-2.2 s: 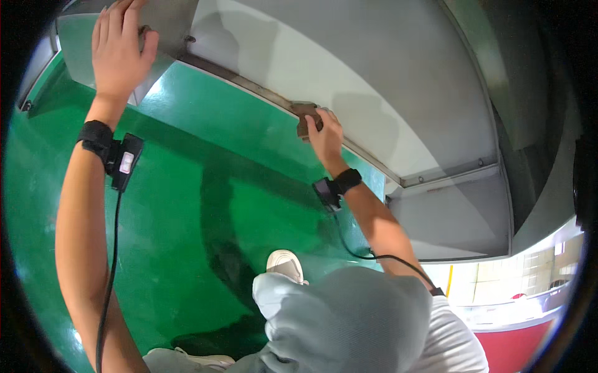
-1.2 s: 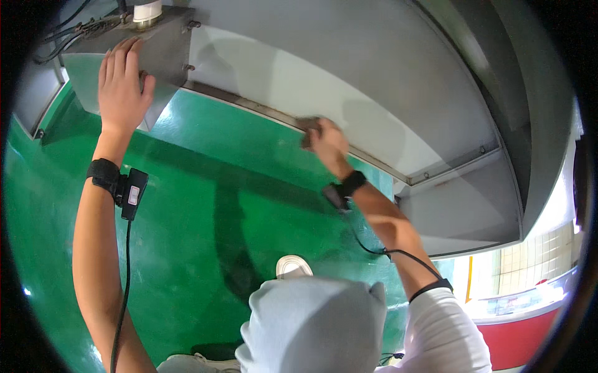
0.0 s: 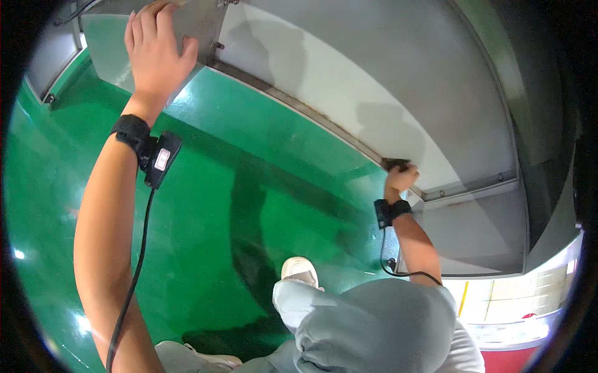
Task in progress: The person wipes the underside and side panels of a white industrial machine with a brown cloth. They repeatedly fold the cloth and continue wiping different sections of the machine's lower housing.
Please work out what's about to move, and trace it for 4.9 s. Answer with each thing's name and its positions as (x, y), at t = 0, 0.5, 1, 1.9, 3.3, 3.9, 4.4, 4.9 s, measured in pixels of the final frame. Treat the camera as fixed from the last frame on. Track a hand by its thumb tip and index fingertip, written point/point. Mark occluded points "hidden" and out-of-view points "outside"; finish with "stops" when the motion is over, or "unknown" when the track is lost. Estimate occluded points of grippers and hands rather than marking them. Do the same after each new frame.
brown cloth: (397, 165) (415, 168) (419, 178) (299, 105) (338, 127) (335, 123) (332, 120) (187, 107)
left hand: (190, 32)/outside (184, 33)/(176, 1) (186, 34)/outside (189, 28)/outside (192, 38)/(182, 6) (187, 35)/(177, 7) (192, 33)/(188, 9) (162, 81)/(184, 92)
right hand: (405, 170)/(412, 167) (426, 173)/(432, 172) (422, 174)/(427, 174) (302, 108)/(312, 104) (341, 132)/(343, 125) (222, 73)/(223, 65) (331, 116)/(329, 112) (189, 62)/(190, 73)

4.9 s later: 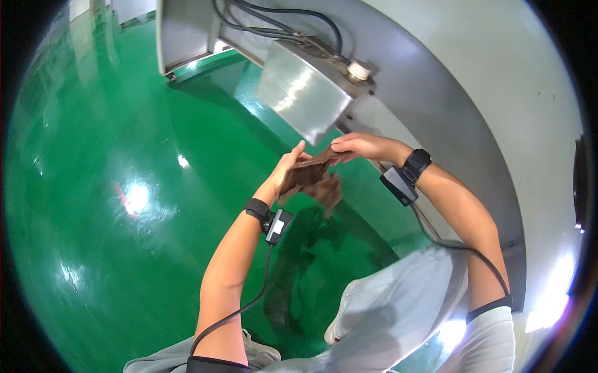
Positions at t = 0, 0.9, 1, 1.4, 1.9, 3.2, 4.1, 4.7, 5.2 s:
brown cloth: (313, 177) (202, 152) (195, 163) (194, 219) (142, 178) (199, 243) (192, 233) (227, 190) (196, 144)
left hand: (300, 142)/(313, 160) (187, 172)/(180, 165) (170, 177)/(164, 175) (154, 219)/(149, 222) (114, 200)/(114, 194) (160, 229)/(157, 228) (189, 216)/(188, 212) (202, 188)/(203, 187) (163, 164)/(163, 159)
right hand: (333, 143)/(327, 150) (192, 126)/(189, 119) (182, 129)/(181, 128) (198, 184)/(198, 182) (176, 156)/(188, 149) (210, 207)/(210, 202) (202, 232)/(198, 215) (246, 180)/(241, 176) (217, 144)/(212, 139)

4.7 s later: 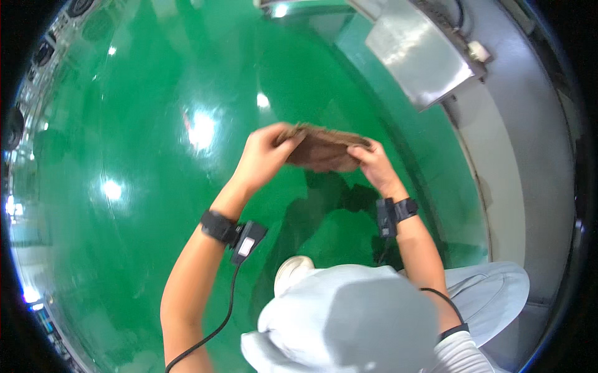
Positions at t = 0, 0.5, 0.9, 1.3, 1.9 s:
brown cloth: (324, 150) (311, 84) (298, 184) (293, 177) (306, 155)
left hand: (300, 138)/(298, 137) (261, 93)/(260, 87) (266, 191)/(262, 188) (273, 179)/(265, 160) (298, 142)/(311, 150)
right hand: (349, 147)/(341, 140) (339, 93)/(331, 86) (316, 180)/(314, 176) (310, 179)/(325, 164) (301, 178)/(314, 149)

